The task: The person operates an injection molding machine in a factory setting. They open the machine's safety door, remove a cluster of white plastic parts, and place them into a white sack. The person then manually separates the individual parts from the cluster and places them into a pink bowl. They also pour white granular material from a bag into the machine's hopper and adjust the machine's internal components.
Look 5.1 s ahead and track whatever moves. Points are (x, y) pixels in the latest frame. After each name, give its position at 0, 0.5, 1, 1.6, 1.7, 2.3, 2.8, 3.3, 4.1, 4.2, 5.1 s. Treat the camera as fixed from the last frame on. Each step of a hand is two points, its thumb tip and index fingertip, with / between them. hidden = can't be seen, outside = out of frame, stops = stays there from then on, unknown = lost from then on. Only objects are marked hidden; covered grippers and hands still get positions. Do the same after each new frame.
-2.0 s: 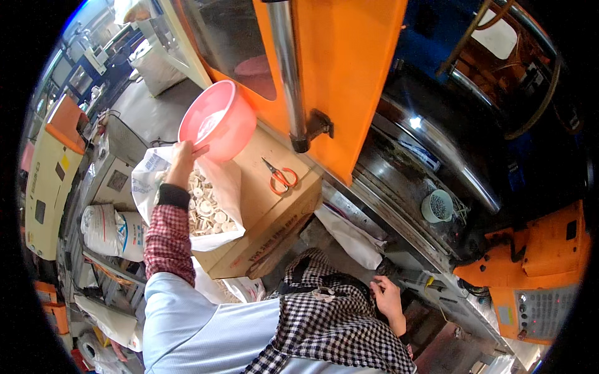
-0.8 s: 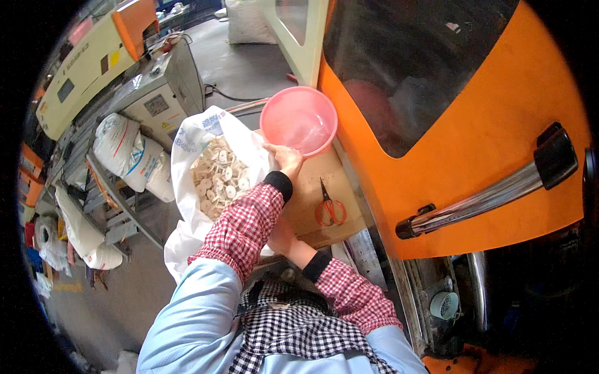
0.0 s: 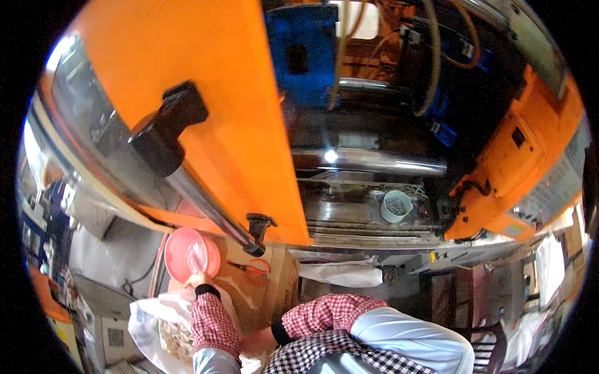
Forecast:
pink plastic bowl: (192, 255) (210, 246) (210, 246) (210, 246) (210, 246) hidden hidden hidden hidden hidden hidden
orange sliding safety door: (178, 131) (178, 131) (187, 115) (171, 142) (169, 128) (366, 184) (485, 234) (519, 234) (531, 230) (529, 222) hidden
left hand: (198, 265)/(196, 269) (183, 242)/(188, 227) (211, 225)/(222, 238) (210, 236)/(215, 241) (213, 233)/(219, 241) (321, 238)/(316, 244) (466, 239)/(453, 248) (508, 234)/(500, 239) (512, 235)/(508, 233) (507, 231)/(503, 228) (563, 209)/(555, 203)
right hand: (243, 359)/(242, 356) (334, 228)/(334, 229) (341, 64)/(340, 51) (326, 53)/(325, 34) (329, 53)/(329, 35) (394, 308)/(396, 308) (489, 351)/(502, 350) (491, 351)/(499, 361) (490, 353)/(493, 364) (489, 355)/(492, 365) (510, 325)/(507, 326)

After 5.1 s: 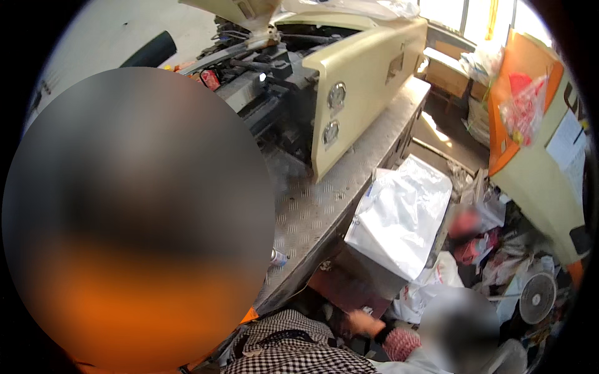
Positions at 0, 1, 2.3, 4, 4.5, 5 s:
left hand: (210, 308)/(206, 299) (189, 251)/(188, 250) unknown
right hand: (347, 328)/(351, 325) (321, 86)/(313, 71) (323, 112)/(314, 100) unknown

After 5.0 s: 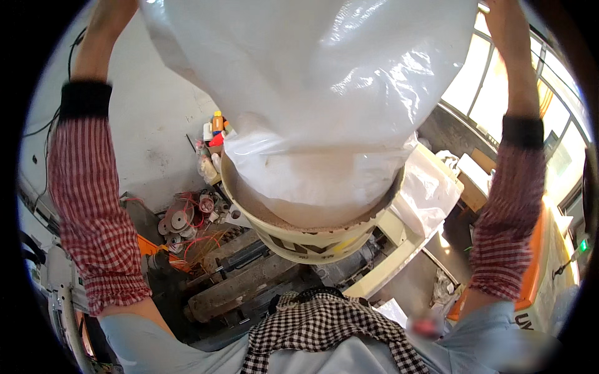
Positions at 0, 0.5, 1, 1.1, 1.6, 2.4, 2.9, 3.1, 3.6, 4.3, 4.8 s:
white plastic granule bag: (314, 93) (317, 111) (326, 96) (361, 85) (447, 123) (399, 197) stops
left hand: outside (202, 40)/(207, 42) outside outside (216, 78)/(218, 74) (258, 279)/(252, 272) (306, 259)/(294, 257) (313, 259)/(303, 258) (311, 256)/(299, 256) (309, 255)/(295, 248) (301, 256)/(288, 249)
right hand: (483, 2)/outside outside/(391, 8) outside (468, 17)/(469, 24) (460, 158)/(463, 165) (369, 225)/(369, 225) (314, 238)/(321, 241) (310, 236)/(317, 240) (311, 238)/(312, 240) (310, 239)/(311, 241) (313, 241)/(319, 241)

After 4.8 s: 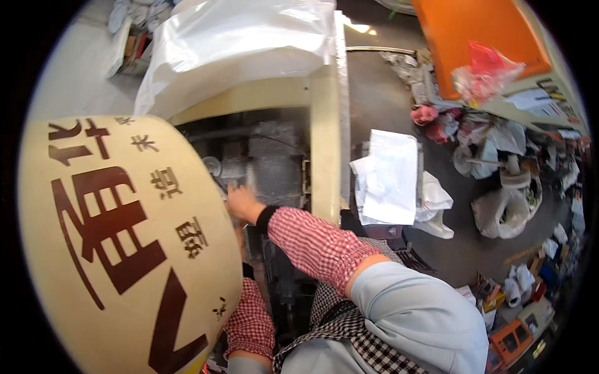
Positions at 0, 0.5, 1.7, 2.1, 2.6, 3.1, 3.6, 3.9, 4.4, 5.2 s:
left hand: (243, 220)/(229, 224) (240, 215)/(227, 221) (244, 214)/(227, 219) (229, 225)/(228, 221) (234, 222)/(236, 213) (235, 218)/(238, 209) (235, 220)/(235, 213) (235, 221)/(234, 213) (232, 219)/(233, 214) (326, 268)/(333, 268)
right hand: (228, 206)/(234, 194) (293, 209)/(297, 204) (219, 198)/(222, 194) (235, 202)/(239, 180) (299, 192)/(299, 189) (300, 191)/(303, 190) (300, 192)/(301, 189) (300, 191)/(302, 190) (300, 191)/(301, 189) (301, 214)/(306, 199)

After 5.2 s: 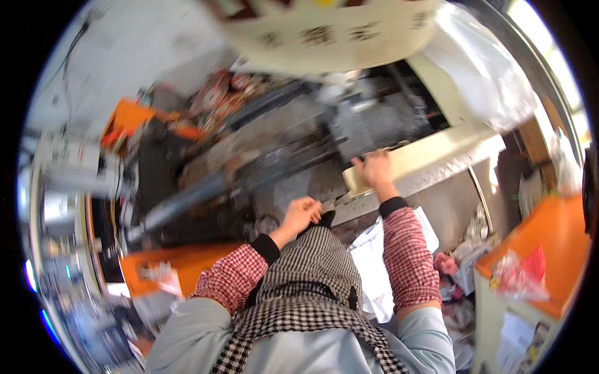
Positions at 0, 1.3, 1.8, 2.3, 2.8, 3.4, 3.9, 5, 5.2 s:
left hand: (318, 202)/(318, 210) (288, 294)/(289, 297) (276, 313)/(277, 315) (291, 325)/(291, 323) (299, 318)/(302, 322) (304, 313)/(315, 311) (309, 320)/(315, 316) (313, 310)/(316, 321) (304, 317)/(306, 327)
right hand: (358, 158)/(371, 159) (380, 147)/(388, 148) (384, 134)/(395, 133) (394, 123)/(402, 121) (305, 211)/(301, 209) (296, 248)/(299, 246) (284, 268)/(279, 262) (239, 259)/(240, 254) (238, 256)/(238, 254)

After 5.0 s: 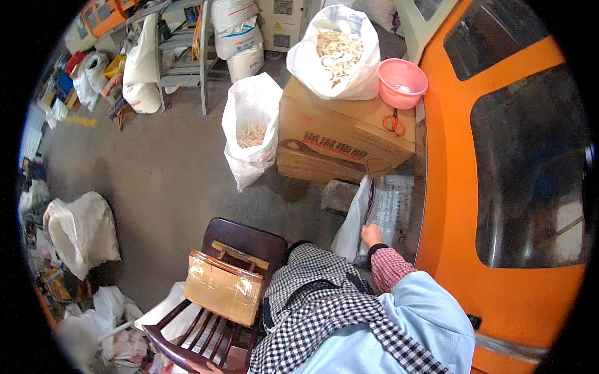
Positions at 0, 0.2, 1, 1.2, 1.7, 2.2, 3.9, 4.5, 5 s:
cluster of white plastic parts: hidden hidden hidden hidden hidden (378, 143) (374, 83) (384, 78) (378, 82)
left hand: (209, 361)/(185, 358) (197, 327)/(176, 324) (294, 169)/(290, 167) (287, 176)/(286, 175) (293, 182)/(293, 181) (372, 139)/(371, 127) (377, 75)/(379, 71) (386, 72)/(389, 65) (384, 73)/(376, 73)
right hand: (366, 228)/(371, 232) (371, 227)/(373, 226) (355, 220)/(357, 217) (363, 249)/(367, 251) (375, 249)/(376, 250) (389, 161)/(388, 158) (392, 74)/(393, 67) (395, 74)/(394, 66) (398, 72)/(390, 68)

